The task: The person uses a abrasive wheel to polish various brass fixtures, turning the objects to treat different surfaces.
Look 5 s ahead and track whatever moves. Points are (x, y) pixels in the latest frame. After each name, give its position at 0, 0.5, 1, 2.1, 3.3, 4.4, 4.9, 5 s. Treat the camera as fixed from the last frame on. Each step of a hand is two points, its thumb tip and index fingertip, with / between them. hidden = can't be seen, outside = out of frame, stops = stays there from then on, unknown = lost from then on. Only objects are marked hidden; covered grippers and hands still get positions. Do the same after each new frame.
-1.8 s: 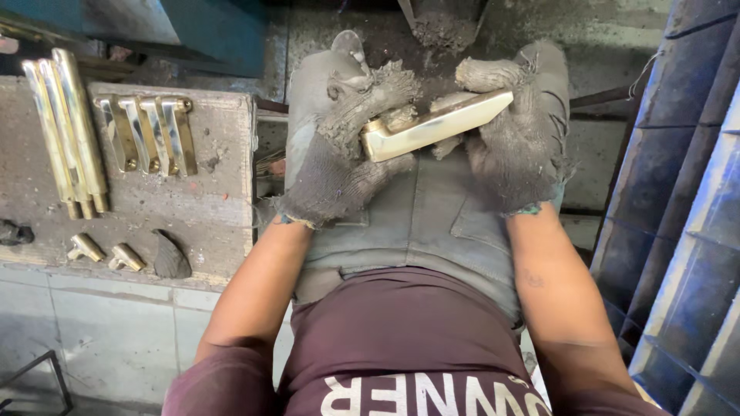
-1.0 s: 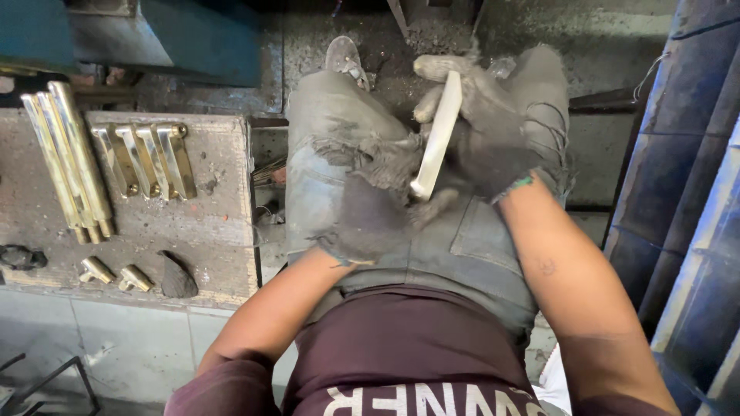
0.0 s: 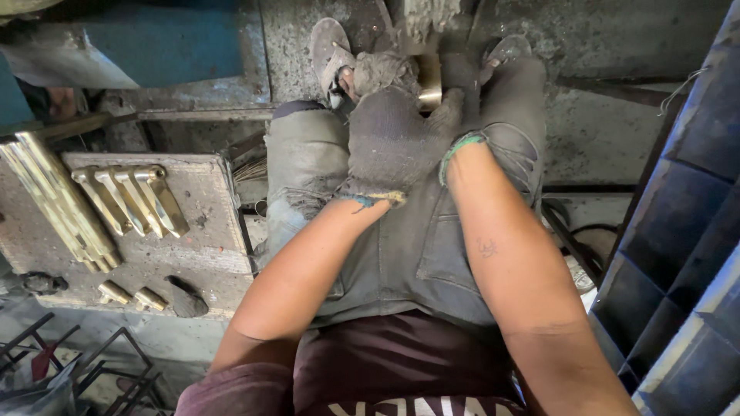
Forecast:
brass lever handle: (429, 79) (414, 87) (415, 177) (402, 155) (381, 136) (406, 128) (414, 70) (417, 70)
left hand: (461, 97)/(419, 120) (444, 130)/(418, 106) (423, 237)/(395, 195) (398, 219)/(366, 165) (369, 193)/(350, 135) (408, 186)/(380, 135) (435, 100)/(407, 72) (438, 101)/(414, 79)
right hand: (443, 43)/(415, 43) (443, 43)/(418, 46) (419, 131)/(399, 100) (432, 95)/(398, 83) (433, 91)/(406, 73) (447, 69)/(413, 68) (443, 29)/(417, 33) (441, 26)/(415, 33)

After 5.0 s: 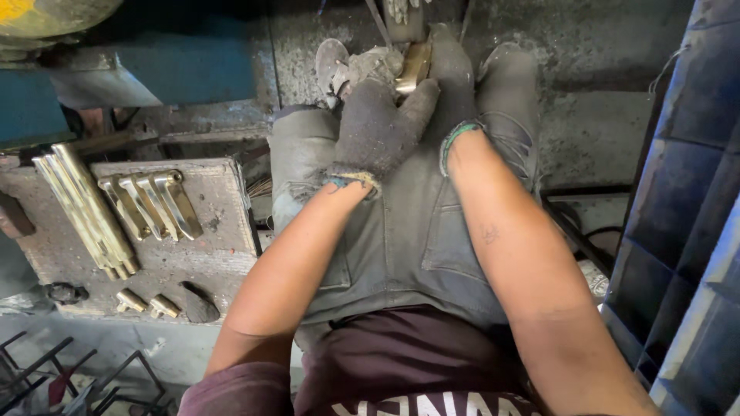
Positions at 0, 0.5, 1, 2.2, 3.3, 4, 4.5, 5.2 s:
brass lever handle: (414, 66) (415, 58) (418, 142) (410, 136) (427, 67) (422, 140) (399, 154) (244, 181)
left hand: (432, 88)/(410, 70) (433, 77)/(404, 71) (429, 209)/(392, 150) (434, 204)/(395, 144) (454, 87)/(413, 52) (430, 219)/(399, 170) (409, 226)/(375, 171) (258, 209)/(244, 193)
right hand: (437, 26)/(413, 34) (430, 25)/(411, 31) (423, 75)/(393, 74) (418, 70)/(389, 78) (440, 32)/(418, 40) (443, 75)/(428, 69) (419, 95)/(395, 90) (397, 105)/(391, 91)

